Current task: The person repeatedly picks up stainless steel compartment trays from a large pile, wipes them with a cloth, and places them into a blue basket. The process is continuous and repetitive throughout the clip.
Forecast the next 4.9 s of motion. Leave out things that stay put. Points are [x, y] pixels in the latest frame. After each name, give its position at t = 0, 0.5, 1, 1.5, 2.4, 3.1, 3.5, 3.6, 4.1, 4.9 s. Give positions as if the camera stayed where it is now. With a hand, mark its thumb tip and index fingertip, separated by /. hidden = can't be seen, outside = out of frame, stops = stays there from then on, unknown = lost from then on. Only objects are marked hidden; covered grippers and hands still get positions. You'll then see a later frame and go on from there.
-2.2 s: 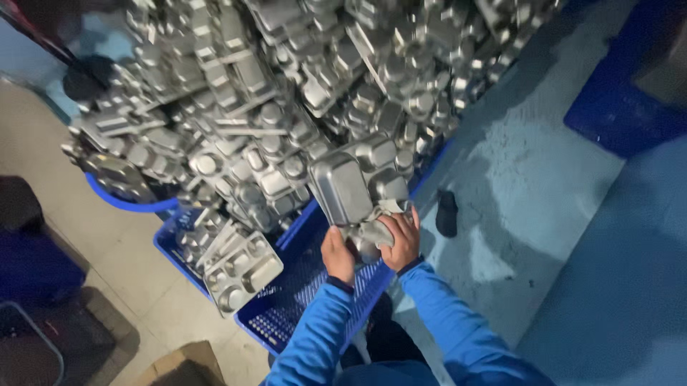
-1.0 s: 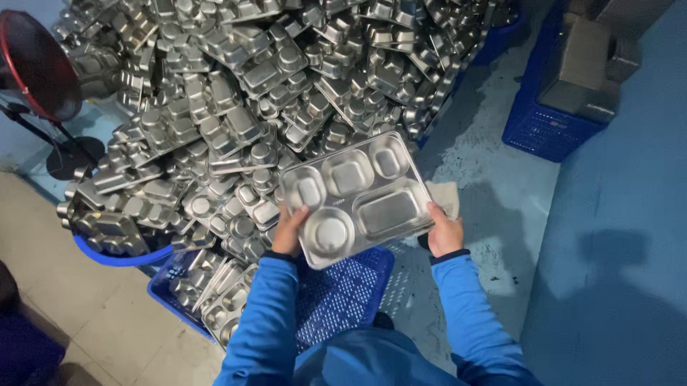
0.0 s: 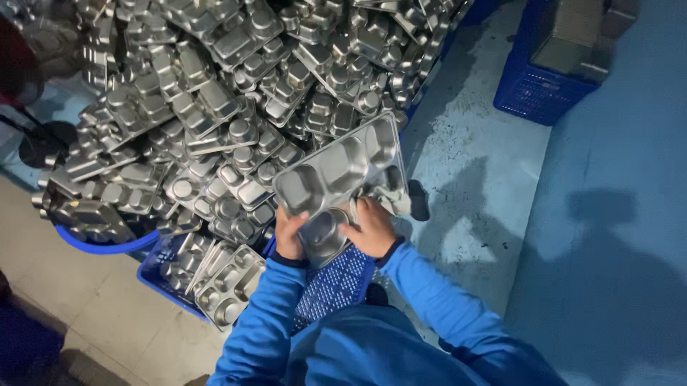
steel compartment tray: [341, 188] [341, 203] [344, 205] [339, 190] [353, 184] [351, 196] [360, 221] [364, 211] [348, 219] [274, 276]
pale grey wiping cloth: [386, 199] [398, 156] [384, 163] [376, 193] [361, 226] [368, 212] [345, 211] [332, 221] [422, 203] [318, 254]
left hand: [302, 218]/[303, 193] [316, 218]/[317, 189] [308, 225]/[311, 197] [298, 223]/[301, 196] [329, 207]/[318, 173] [308, 223]/[307, 196] [325, 238]/[321, 200] [330, 240]/[324, 202] [292, 233]/[306, 223] [264, 323]/[249, 318]
right hand: [349, 226]/[355, 204] [344, 230]/[355, 176] [387, 178]/[405, 149] [357, 223]/[375, 193] [336, 271]/[342, 234] [359, 220]/[369, 206] [342, 217]/[339, 204] [326, 233]/[325, 213] [415, 195]/[417, 192] [309, 256]/[316, 251]

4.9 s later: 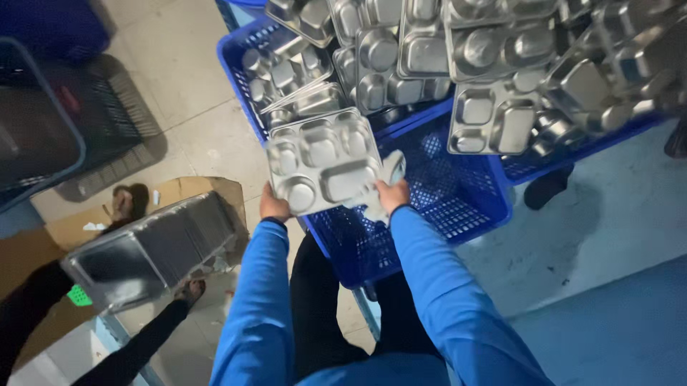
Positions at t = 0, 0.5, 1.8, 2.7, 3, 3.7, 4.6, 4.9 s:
steel compartment tray: [324, 161] [305, 159] [280, 150] stops
pale grey wiping cloth: [384, 184] [386, 210] [473, 256] [455, 241] [443, 262] [457, 255] [538, 55] [534, 22]
left hand: [280, 196]/[271, 177] [335, 194]/[326, 174] [439, 246]/[478, 229] [443, 265]/[422, 249] [432, 279]/[423, 271] [453, 292]/[444, 265] [470, 13]/[448, 9] outside
right hand: [375, 179]/[385, 178] [392, 209]/[388, 199] [545, 275]/[525, 257] [488, 235]/[478, 226] [462, 230]/[459, 224] [468, 249]/[450, 240] [554, 51]/[527, 49] [566, 15]/[536, 12]

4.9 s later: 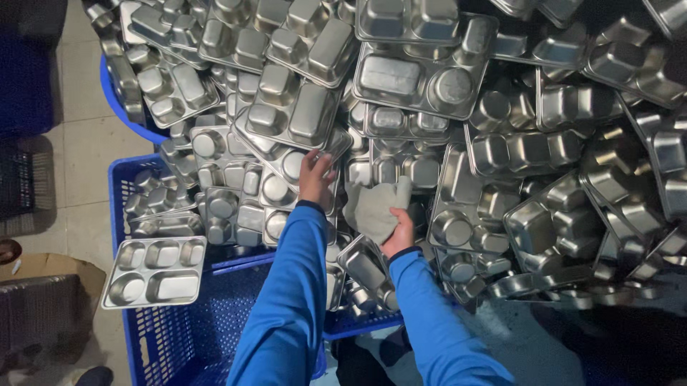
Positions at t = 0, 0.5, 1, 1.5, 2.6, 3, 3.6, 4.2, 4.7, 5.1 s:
steel compartment tray: [408, 17] [408, 17] outside [358, 28] [292, 233] [263, 364] outside outside outside outside
pale grey wiping cloth: [376, 208] [406, 192] [413, 191] [411, 189] [384, 245] [386, 308] outside outside outside outside
left hand: [326, 158]/[317, 150] [330, 61]/[333, 54] [357, 49]/[359, 47] [329, 104]/[331, 94] [268, 277]/[279, 262] [215, 293]/[251, 276] [231, 355]/[272, 340] outside outside outside/[178, 385]
right hand: [394, 210]/[380, 200] [428, 199]/[417, 184] [433, 200]/[424, 187] [429, 199]/[420, 186] [380, 243]/[374, 241] [401, 323]/[393, 301] [438, 383]/[427, 363] outside/[354, 376] outside outside

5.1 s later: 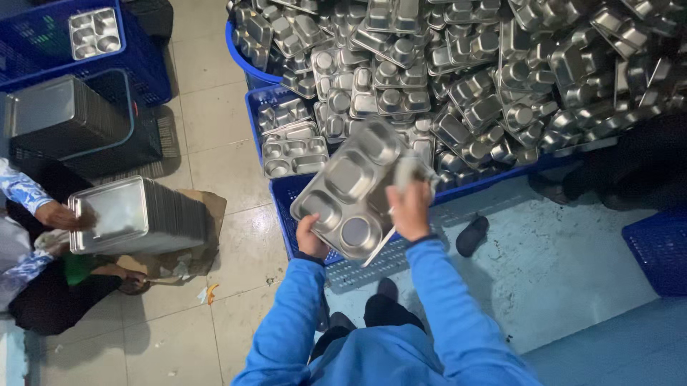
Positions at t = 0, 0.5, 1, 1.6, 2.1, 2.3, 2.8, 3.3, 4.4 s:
steel compartment tray: [357, 191] [346, 188] [323, 154] [324, 144] [269, 122] [250, 127] [275, 144] [295, 167] [301, 199]
pale grey wiping cloth: [412, 175] [408, 180] [349, 190] [355, 143] [306, 156] [279, 177] [375, 208] [395, 240] [309, 236]
left hand: [316, 215]/[323, 205] [298, 213]/[302, 193] [287, 185]/[282, 156] [257, 172]/[271, 159] [206, 134]/[228, 100] [185, 138]/[217, 98] [202, 142]/[220, 132] [220, 144]/[240, 141] [276, 212]/[277, 203]
right hand: [389, 194]/[400, 190] [379, 191]/[381, 183] [316, 239]/[319, 220] [339, 154]/[370, 128] [278, 162]/[320, 130] [260, 187]/[286, 165] [397, 246]/[415, 212] [431, 262]/[445, 231] [311, 227]/[326, 229]

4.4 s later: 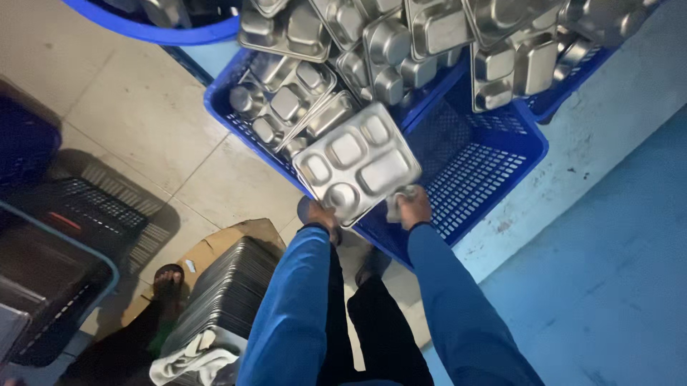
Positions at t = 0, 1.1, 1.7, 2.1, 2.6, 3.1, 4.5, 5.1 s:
steel compartment tray: [357, 164] [348, 117] [372, 134] [401, 152] [446, 192] [350, 286] outside outside
pale grey wiping cloth: [399, 204] [375, 226] [415, 189] [421, 208] [422, 236] [424, 276] [101, 217] outside
left hand: [339, 200]/[329, 186] [354, 186]/[353, 172] [359, 179]/[350, 183] [398, 196]/[390, 192] [382, 214]/[379, 202] [318, 293]/[315, 271] [22, 284]/[50, 274] outside
right hand: [396, 193]/[413, 183] [382, 204]/[388, 197] [425, 177]/[422, 174] [414, 180]/[410, 179] [452, 207]/[449, 200] [390, 250]/[386, 236] [33, 214]/[70, 202] outside

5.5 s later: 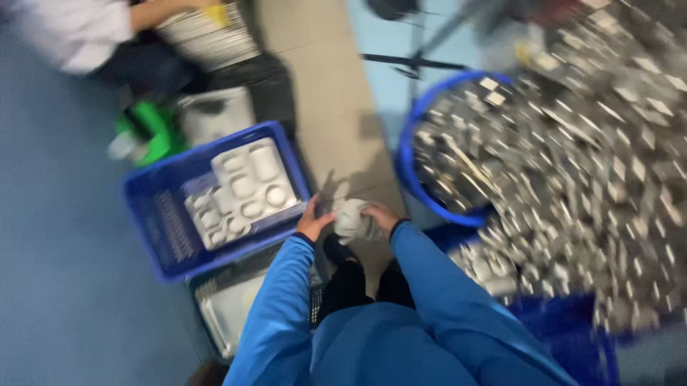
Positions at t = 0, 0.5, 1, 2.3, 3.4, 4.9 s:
pale grey wiping cloth: [352, 220] [421, 241] [470, 273] [477, 279] [505, 327] [681, 307]
left hand: [334, 213]/[321, 193] [418, 217]/[422, 208] [459, 264]/[464, 255] [474, 236]/[473, 234] [525, 298]/[525, 294] [670, 315]/[684, 307]
right hand: [360, 204]/[355, 202] [454, 251]/[447, 242] [483, 290]/[477, 277] [487, 334]/[486, 327] [507, 356]/[507, 358] [679, 324]/[670, 313]

